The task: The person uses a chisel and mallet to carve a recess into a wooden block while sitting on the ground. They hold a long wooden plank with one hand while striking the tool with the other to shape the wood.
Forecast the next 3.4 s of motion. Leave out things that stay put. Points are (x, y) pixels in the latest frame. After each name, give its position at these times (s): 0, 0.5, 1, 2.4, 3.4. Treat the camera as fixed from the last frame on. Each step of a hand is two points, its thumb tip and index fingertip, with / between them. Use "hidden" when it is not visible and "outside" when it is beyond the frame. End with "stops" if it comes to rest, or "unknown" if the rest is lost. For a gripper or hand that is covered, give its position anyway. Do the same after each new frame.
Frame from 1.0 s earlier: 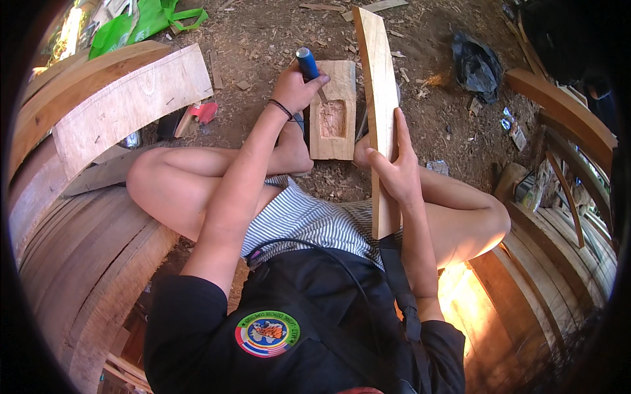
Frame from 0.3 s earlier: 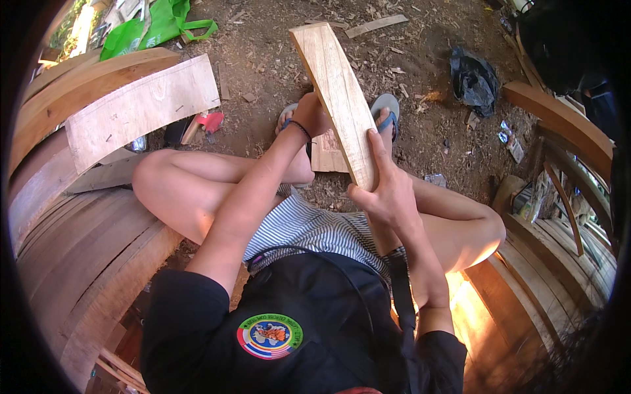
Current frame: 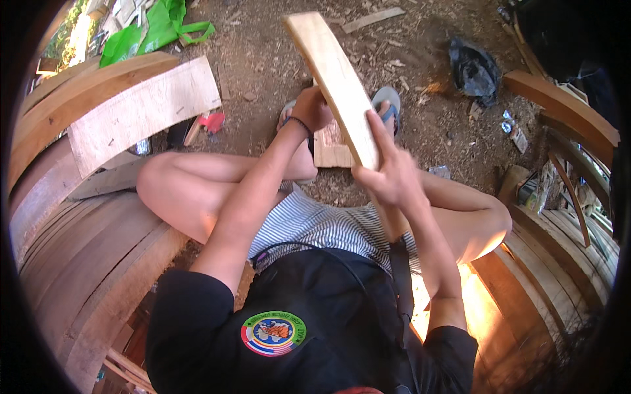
blue-handled chisel: (324, 88) (330, 90) (323, 78) (301, 94) hidden
long pale wooden plank: (350, 113) (385, 131) (375, 132) (374, 132) (349, 116)
left hand: (341, 101)/(336, 88) (354, 77)/(343, 81) (335, 79)/(326, 74) (318, 101)/(306, 97) (333, 112)/(329, 98)
right hand: (371, 169)/(391, 108) (378, 151)/(398, 118) (366, 152)/(381, 119) (369, 154)/(385, 122) (363, 200)/(398, 130)

